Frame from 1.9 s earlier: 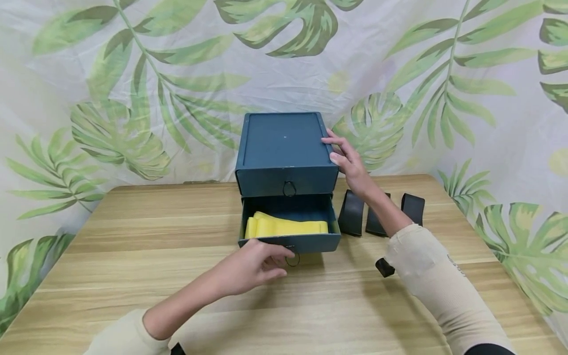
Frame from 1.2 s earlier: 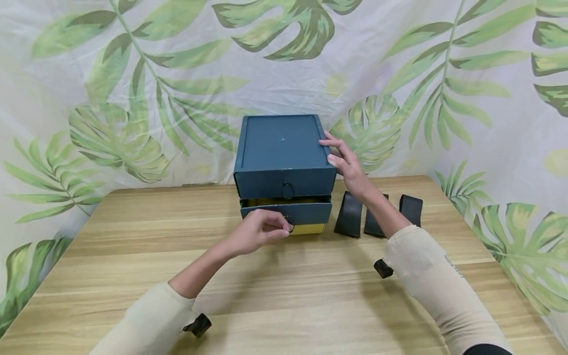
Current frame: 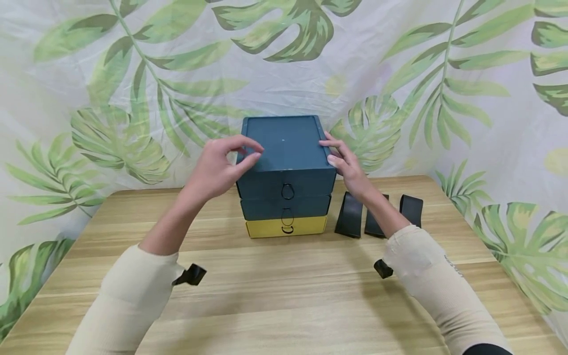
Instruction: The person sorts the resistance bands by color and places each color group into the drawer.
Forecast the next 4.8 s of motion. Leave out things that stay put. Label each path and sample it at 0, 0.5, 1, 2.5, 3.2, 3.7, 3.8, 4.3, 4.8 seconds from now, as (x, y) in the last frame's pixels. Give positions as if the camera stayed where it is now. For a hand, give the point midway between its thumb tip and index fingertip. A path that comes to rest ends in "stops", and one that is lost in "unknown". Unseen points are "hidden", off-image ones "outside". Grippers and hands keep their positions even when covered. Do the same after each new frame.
yellow drawer with ring pull: (287, 227) (287, 227) (287, 227) (287, 227) (278, 225) (282, 227) (283, 230) (286, 243) (288, 250)
left hand: (253, 157) (249, 154) (242, 154) stops
right hand: (313, 150) (313, 150) (313, 150) (279, 233) (275, 233) (278, 238) (278, 241) (280, 267) (282, 283)

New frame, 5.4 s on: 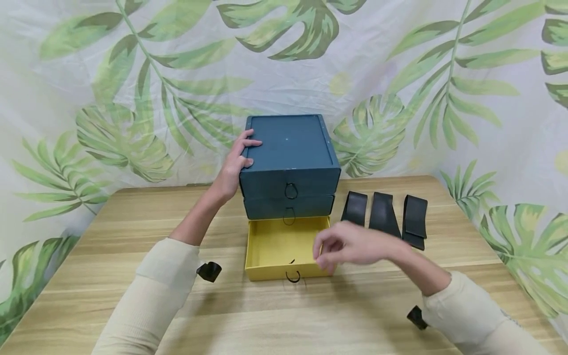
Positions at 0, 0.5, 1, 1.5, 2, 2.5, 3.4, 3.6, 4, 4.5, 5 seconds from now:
black resistance band: (354, 210) (354, 210) (352, 215) (351, 218) (350, 214) (354, 207) (328, 220) (308, 228) (291, 227) (262, 239) (287, 253)
right hand: (307, 261) (342, 199) (343, 189) (341, 194) (343, 190) (356, 182) (325, 202) (312, 210) (288, 216) (261, 231) (296, 246)

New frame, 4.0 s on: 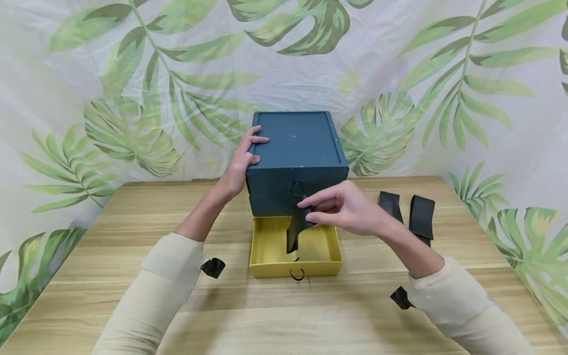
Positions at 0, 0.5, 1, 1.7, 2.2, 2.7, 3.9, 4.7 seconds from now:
black resistance band: (297, 225) (269, 238) (292, 250) stops
black resistance band: (390, 206) (390, 206) (390, 206) (390, 206) (390, 206) (390, 206) (381, 210) (365, 194)
right hand: (294, 214) (267, 229) (301, 244) (308, 242) (350, 207) (370, 190) (376, 189) (363, 175)

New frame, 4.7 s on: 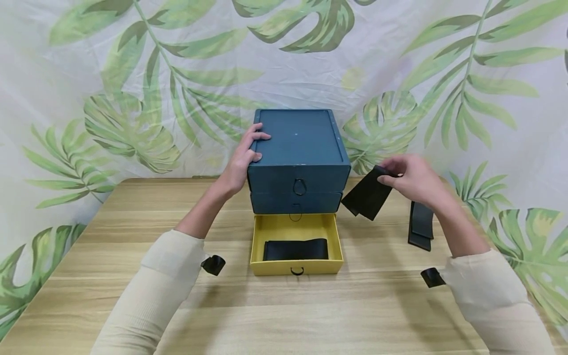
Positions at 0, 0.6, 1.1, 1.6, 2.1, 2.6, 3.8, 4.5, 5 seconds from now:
black resistance band: (368, 194) (356, 211) (323, 221) (284, 226) (270, 236) (286, 246) stops
right hand: (365, 174) (355, 181) (315, 200) (277, 211) (263, 224) (292, 239) (366, 203) (409, 194) (414, 197)

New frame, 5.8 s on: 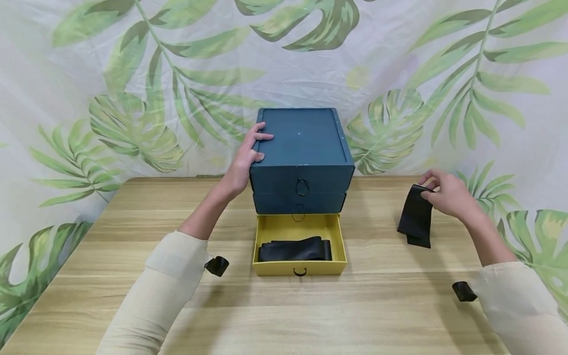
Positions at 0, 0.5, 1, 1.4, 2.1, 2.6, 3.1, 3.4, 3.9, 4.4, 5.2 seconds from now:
black resistance band: (416, 215) (396, 205) (374, 213) (345, 219) (282, 218) (275, 237) (292, 248) stops
left hand: (257, 147) (257, 147) (257, 147) (257, 147) (257, 147) (257, 147) (257, 147) (257, 147) (255, 141) (214, 177) (239, 221)
right hand: (408, 188) (391, 188) (373, 192) (345, 197) (277, 209) (275, 229) (301, 242) (307, 244) (316, 238) (366, 198) (341, 222)

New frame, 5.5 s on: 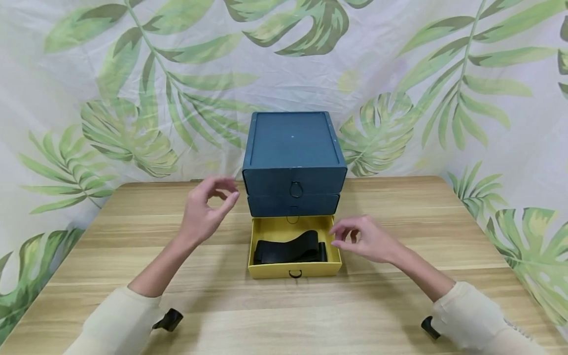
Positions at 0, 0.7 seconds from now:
left hand: (228, 189) (241, 164)
right hand: (320, 240) (296, 267)

